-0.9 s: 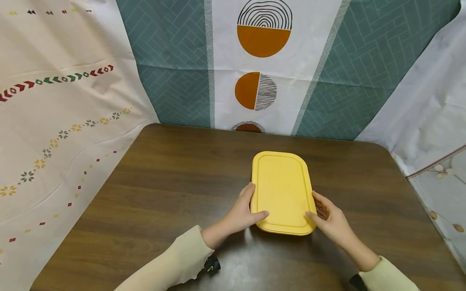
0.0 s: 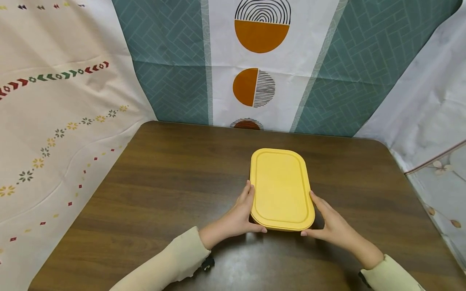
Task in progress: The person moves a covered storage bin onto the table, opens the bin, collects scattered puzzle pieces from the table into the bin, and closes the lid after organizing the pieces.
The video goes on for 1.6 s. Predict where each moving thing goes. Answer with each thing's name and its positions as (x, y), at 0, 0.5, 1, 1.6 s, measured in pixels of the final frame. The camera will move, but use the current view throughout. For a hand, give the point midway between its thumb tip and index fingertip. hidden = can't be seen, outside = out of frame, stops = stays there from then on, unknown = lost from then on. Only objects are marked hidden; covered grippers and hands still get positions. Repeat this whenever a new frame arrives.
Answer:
left hand: (258, 207) (258, 207) (257, 189) (257, 175)
right hand: (304, 213) (304, 213) (304, 195) (296, 179)

